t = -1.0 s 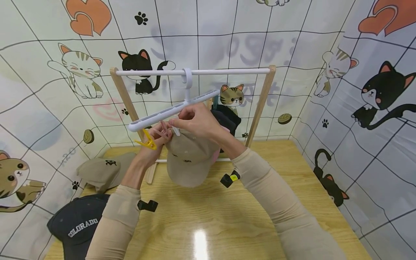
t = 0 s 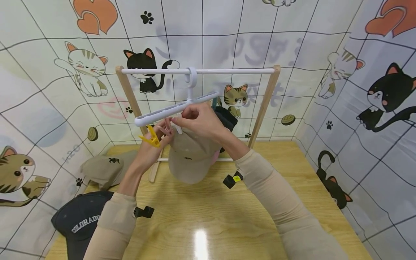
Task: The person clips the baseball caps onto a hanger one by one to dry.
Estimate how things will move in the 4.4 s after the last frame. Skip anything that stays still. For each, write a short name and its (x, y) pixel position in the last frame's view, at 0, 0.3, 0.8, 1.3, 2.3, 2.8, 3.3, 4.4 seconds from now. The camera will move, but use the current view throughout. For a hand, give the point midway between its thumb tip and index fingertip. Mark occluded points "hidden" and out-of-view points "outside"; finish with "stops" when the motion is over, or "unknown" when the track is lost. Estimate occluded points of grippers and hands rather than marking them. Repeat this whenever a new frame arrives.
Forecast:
navy COLORADO baseball cap: (81, 221) (81, 221) (81, 221) (81, 221) (81, 221) (81, 221) (98, 220) (107, 222)
left hand: (174, 127) (168, 131) (153, 142) (145, 149) (103, 172) (87, 183) (83, 191) (95, 192)
right hand: (180, 123) (180, 122) (179, 122) (178, 121) (187, 117) (177, 123) (167, 122) (159, 123)

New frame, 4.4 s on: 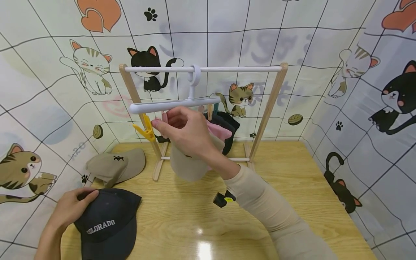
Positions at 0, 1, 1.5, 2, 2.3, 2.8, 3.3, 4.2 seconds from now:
white clip hanger: (177, 104) (178, 105) (179, 105) (180, 106) (181, 107) stops
navy COLORADO baseball cap: (109, 222) (129, 219) (145, 215) (157, 207) (164, 202) (173, 193) (181, 184) (187, 176)
left hand: (99, 190) (126, 185) (139, 181) unknown
right hand: (161, 123) (161, 123) (161, 122) (163, 123) (164, 125) (165, 127) (165, 128) (169, 128)

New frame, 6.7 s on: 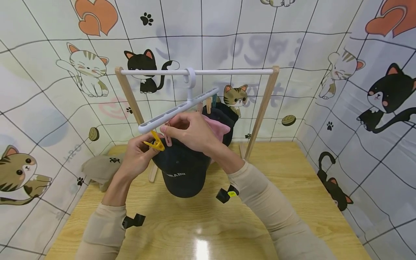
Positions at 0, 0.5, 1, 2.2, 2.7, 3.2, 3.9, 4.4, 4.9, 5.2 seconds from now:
navy COLORADO baseball cap: (183, 168) (183, 167) (181, 165) (174, 158) stops
khaki SPORT baseball cap: (103, 169) (103, 169) (103, 169) (103, 169) (103, 169) (103, 169) (109, 164) (110, 165) (111, 165) (114, 165)
left hand: (166, 143) (165, 142) (163, 136) (137, 140) (120, 152) (115, 159) (94, 167) (88, 168) (90, 169) (97, 168)
right hand: (166, 130) (166, 130) (166, 129) (173, 137) (171, 139) (167, 139) (158, 138) (151, 138) stops

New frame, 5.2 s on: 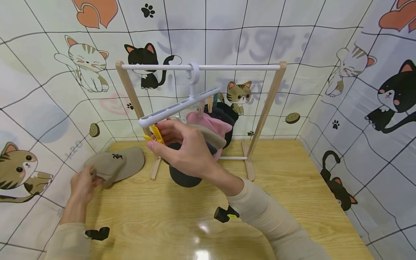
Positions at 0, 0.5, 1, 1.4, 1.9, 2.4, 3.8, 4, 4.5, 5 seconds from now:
khaki SPORT baseball cap: (115, 165) (120, 165) (120, 165) (123, 165) (122, 166) (107, 177) (131, 185) (134, 188) (152, 191) (162, 186)
left hand: (98, 165) (98, 165) (96, 165) (99, 162) (96, 158) (97, 153) (119, 165) (123, 169) (136, 173) (147, 167)

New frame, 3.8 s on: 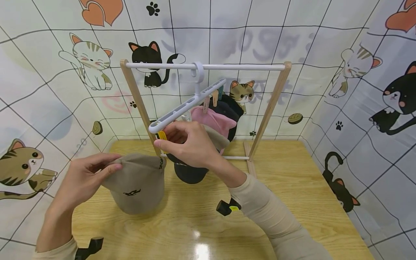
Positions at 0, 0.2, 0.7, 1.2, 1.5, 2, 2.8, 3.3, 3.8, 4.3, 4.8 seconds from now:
khaki SPORT baseball cap: (136, 183) (140, 186) (158, 189) (169, 184) (173, 182) (175, 184) (178, 180) (179, 180) (179, 179) (177, 176) (175, 176)
left hand: (123, 163) (127, 167) (140, 171) (151, 166) (154, 164) (157, 165) (161, 162) (162, 159) (162, 156) (161, 154) (159, 152)

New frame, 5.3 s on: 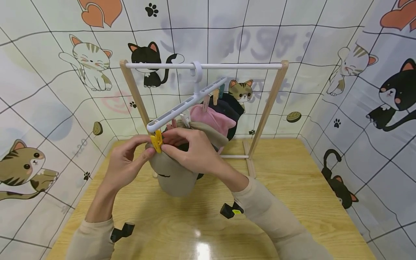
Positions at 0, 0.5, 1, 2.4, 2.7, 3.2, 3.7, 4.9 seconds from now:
white clip hanger: (190, 103) (190, 101) (190, 101) (196, 96) (196, 96) (196, 95) (195, 93) hidden
khaki SPORT baseball cap: (174, 170) (172, 167) (173, 165) (167, 153) (165, 151) (162, 147) (159, 142) hidden
left hand: (157, 147) (152, 146) (151, 143) (156, 128) (155, 125) (153, 122) (151, 118) unknown
right hand: (163, 144) (185, 153) (210, 156) (246, 137) (247, 120) (249, 103) (243, 105) unknown

